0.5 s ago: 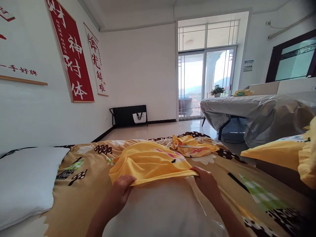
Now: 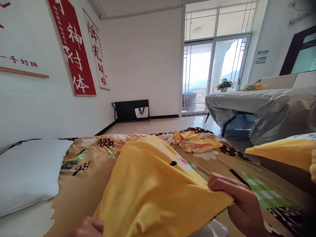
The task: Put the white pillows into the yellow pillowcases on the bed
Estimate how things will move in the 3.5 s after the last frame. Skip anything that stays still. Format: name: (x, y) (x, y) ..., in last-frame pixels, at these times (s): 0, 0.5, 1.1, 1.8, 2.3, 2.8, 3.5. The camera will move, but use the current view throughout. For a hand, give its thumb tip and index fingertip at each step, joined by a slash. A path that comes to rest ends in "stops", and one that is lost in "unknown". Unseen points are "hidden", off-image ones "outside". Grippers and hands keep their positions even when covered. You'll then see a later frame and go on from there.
right hand: (216, 192)/(213, 198) (213, 224)/(196, 229) (211, 220)/(191, 210) (181, 184)/(186, 190) (185, 187)/(187, 192) (187, 188)/(191, 195) outside

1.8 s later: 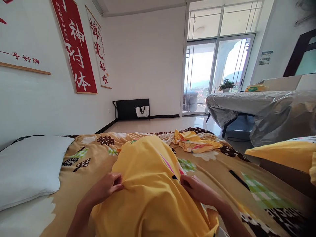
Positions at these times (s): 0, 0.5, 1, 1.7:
left hand: (124, 186)/(118, 188) (123, 185)/(120, 189) (116, 190)/(110, 195) (153, 236)/outside
right hand: (180, 183)/(185, 189) (184, 186)/(186, 191) (186, 187)/(189, 194) outside

